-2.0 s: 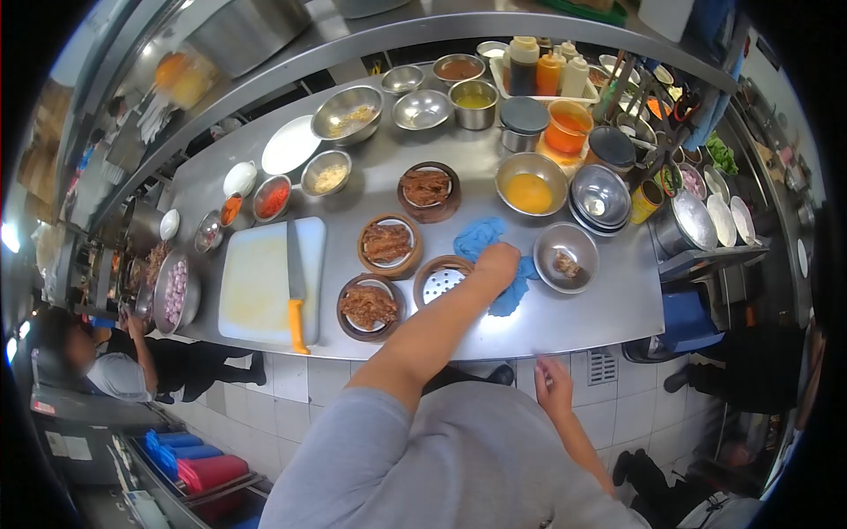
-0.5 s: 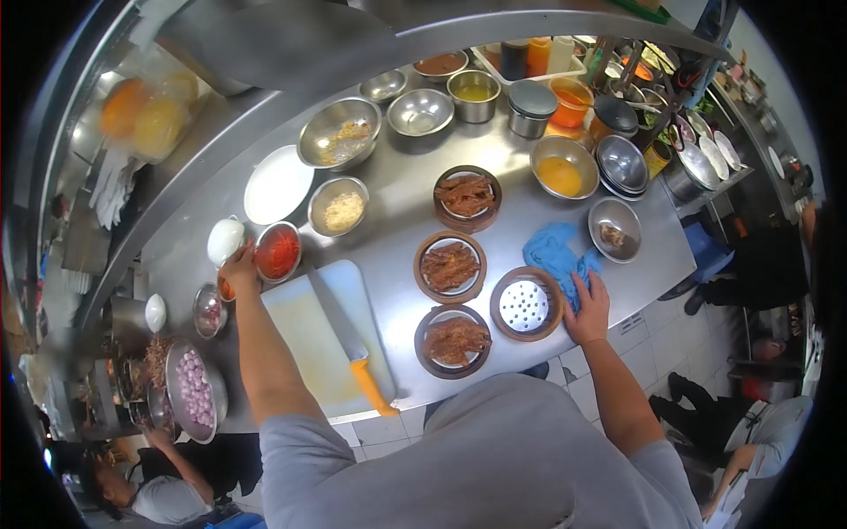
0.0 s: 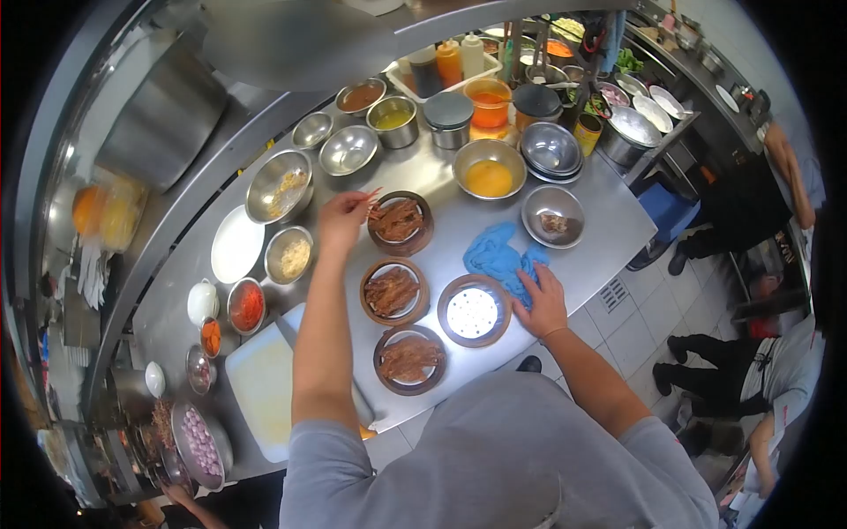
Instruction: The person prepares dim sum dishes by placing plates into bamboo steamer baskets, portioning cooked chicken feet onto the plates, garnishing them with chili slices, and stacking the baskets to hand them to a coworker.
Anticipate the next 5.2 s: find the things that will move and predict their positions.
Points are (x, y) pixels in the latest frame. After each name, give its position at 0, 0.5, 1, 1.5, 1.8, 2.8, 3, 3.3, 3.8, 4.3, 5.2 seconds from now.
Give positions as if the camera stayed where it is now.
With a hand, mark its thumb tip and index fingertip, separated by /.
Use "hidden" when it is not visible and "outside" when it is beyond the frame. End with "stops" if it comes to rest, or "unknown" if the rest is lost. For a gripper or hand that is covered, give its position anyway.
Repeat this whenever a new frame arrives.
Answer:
pinch of red chili slices: (371, 197) (396, 209) (383, 267) (380, 288) (374, 304) (385, 287) hidden hidden hidden hidden hidden
left hand: (363, 202)/(362, 196) (386, 205)/(384, 203) (374, 263)/(370, 258) (372, 282)/(366, 277) (370, 301)/(367, 295) (378, 288)/(376, 278) (389, 315)/(388, 305) (395, 321)/(398, 313) (403, 309)/(407, 298) (409, 314)/(409, 309) (381, 323)/(378, 317)

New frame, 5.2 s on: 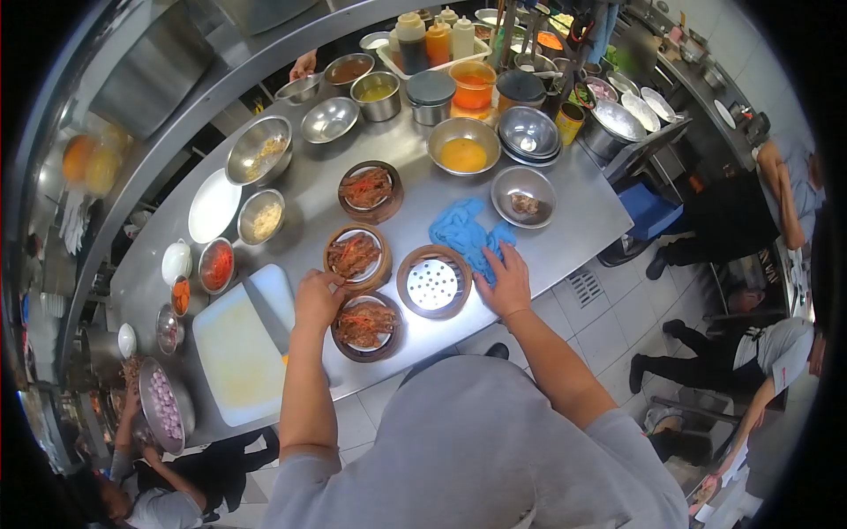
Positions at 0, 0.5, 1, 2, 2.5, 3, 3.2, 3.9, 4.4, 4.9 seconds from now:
left hand: (340, 285)/(337, 279) (340, 282)/(334, 278) (343, 274)/(341, 269) (348, 254)/(340, 256) (410, 244)/(400, 231) (481, 247)/(480, 242) (483, 249)/(480, 243) (333, 294)/(332, 284) (280, 298)/(281, 290) (306, 312)/(310, 302)
right hand: (479, 272)/(486, 246) (479, 272)/(487, 248) (479, 272)/(487, 248) (480, 272)/(489, 247) (481, 273)/(490, 247) (481, 275)/(492, 247) (484, 274)/(493, 248) (485, 279)/(498, 253) (445, 313)/(473, 285) (441, 322)/(473, 288)

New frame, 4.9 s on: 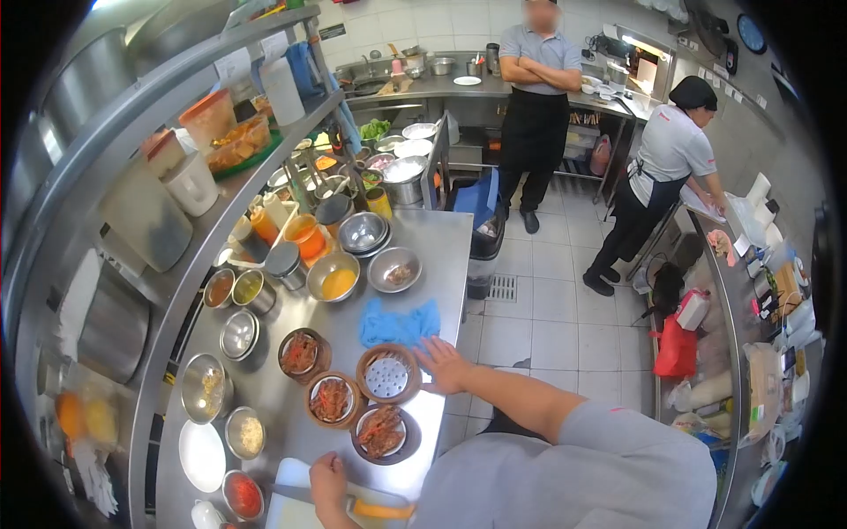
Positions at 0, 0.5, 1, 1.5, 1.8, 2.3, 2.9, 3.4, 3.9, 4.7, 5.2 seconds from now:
light bamboo steamer with chicken feet: (333, 399) (333, 399) (333, 399) (335, 400) (323, 429) stops
dark bamboo steamer with chicken feet: (303, 354) (303, 354) (303, 354) (303, 354) (303, 354) (305, 353) (310, 359) (321, 377) stops
steel bowl of minced garlic: (245, 432) (245, 432) (245, 432) (245, 432) (245, 432) (245, 432) (245, 432) (239, 437) (260, 442) stops
left hand: (334, 457)/(331, 451) (316, 427)/(310, 419) (312, 430)/(306, 427) (316, 418)/(311, 421) (309, 440)/(301, 441) (320, 379)/(310, 369) (326, 370)/(315, 352) (251, 405)/(249, 408) (264, 447)/(261, 448) (284, 362)/(283, 354) (290, 426)/(287, 418)

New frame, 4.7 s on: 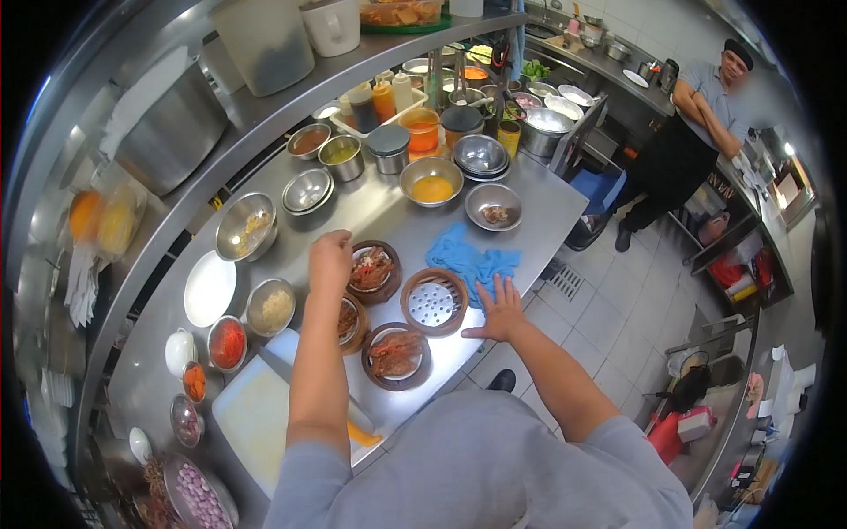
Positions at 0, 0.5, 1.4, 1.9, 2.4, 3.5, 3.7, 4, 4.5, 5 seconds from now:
light bamboo steamer with chicken feet: (349, 324) (349, 324) (349, 324) (349, 324) (349, 324) (336, 323) (327, 322) (340, 272) (367, 257) (367, 258)
left hand: (343, 240)/(347, 232) (314, 306)/(315, 296) (358, 336)/(359, 324) (356, 290)/(357, 283) (355, 256)/(353, 250) (314, 318)/(322, 314) (299, 313)/(301, 313) (308, 264)/(311, 262) (341, 246)/(337, 251) (339, 247)/(336, 250)

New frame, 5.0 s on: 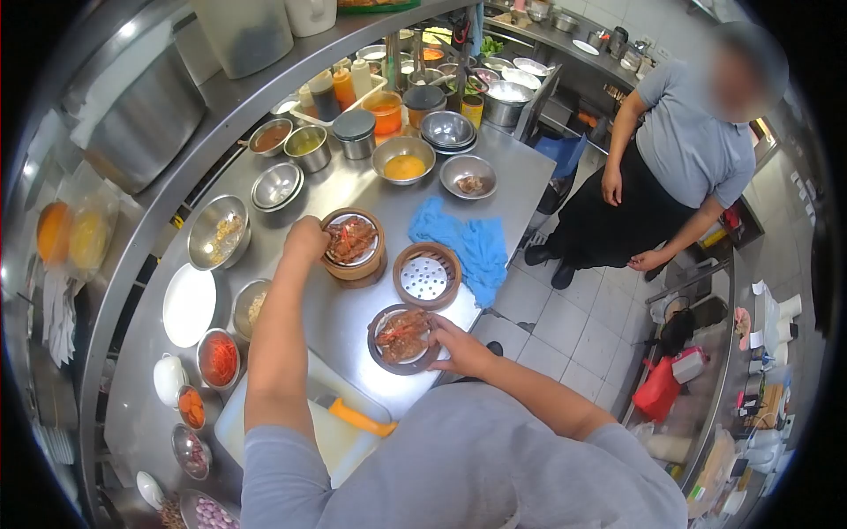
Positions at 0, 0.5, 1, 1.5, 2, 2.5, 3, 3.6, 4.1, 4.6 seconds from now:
light bamboo steamer with chicken feet: (352, 242) (349, 245) (351, 242) (356, 262) hidden hidden hidden hidden hidden hidden
dark bamboo steamer with chicken feet: (404, 339) (402, 339) (404, 338) (413, 341) (381, 328) (367, 324) (371, 321) (370, 319) (387, 333) (384, 338)
left hand: (323, 233)/(320, 237) (322, 235)/(323, 233) (325, 209)/(329, 208) (327, 230)/(339, 230) (333, 292)/(361, 287) (319, 296)/(348, 293) (328, 295)/(351, 293) (321, 295)/(358, 291) (340, 331)/(368, 312) (339, 344)/(363, 322)
right hand: (433, 364)/(432, 341) (434, 362)/(432, 340) (435, 362)/(433, 341) (445, 374)/(444, 350) (417, 366)/(410, 334) (404, 359)/(399, 330) (394, 371)/(418, 289) (397, 333)/(409, 303) (434, 310)/(413, 312) (429, 305)/(406, 312)

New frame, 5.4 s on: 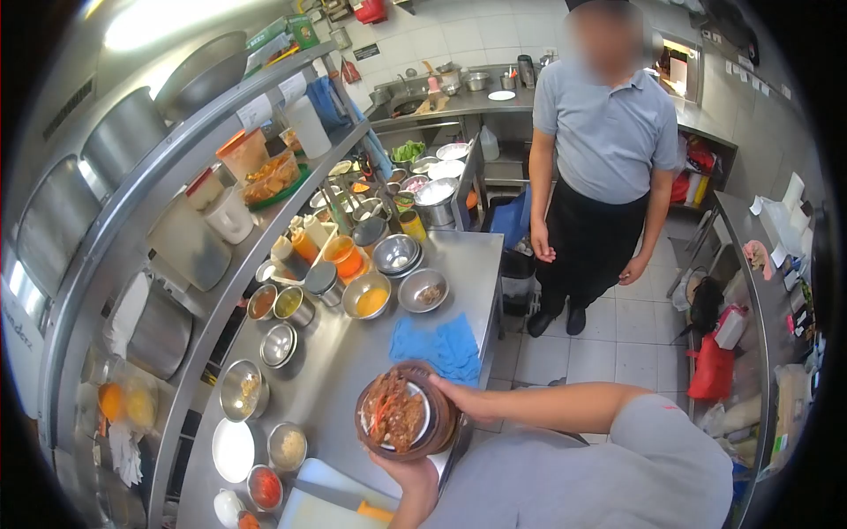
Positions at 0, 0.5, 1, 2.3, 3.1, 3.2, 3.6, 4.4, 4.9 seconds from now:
blue cloth: (438, 346) (438, 346) (438, 346) (436, 371) stops
light bamboo steamer with chicken feet: hidden (516, 329) (555, 259) hidden hidden hidden hidden hidden hidden
dark bamboo steamer with chicken feet: hidden (519, 348) (558, 282) hidden hidden hidden hidden hidden hidden
dark bamboo steamer with chicken feet: (400, 414) (564, 255) (603, 175) (501, 70) stops
left hand: (366, 439)/(374, 412) (461, 302)/(481, 288) (511, 224)/(528, 222) (445, 383)/(437, 389) stops
right hand: (429, 373)/(415, 383) (551, 266)/(525, 282) (588, 214)/(559, 226) (577, 413)/(587, 409) (586, 441)/(597, 438) (584, 443)/(592, 439) (577, 431)/(584, 423) (553, 405)/(560, 402) (553, 388)/(558, 396)

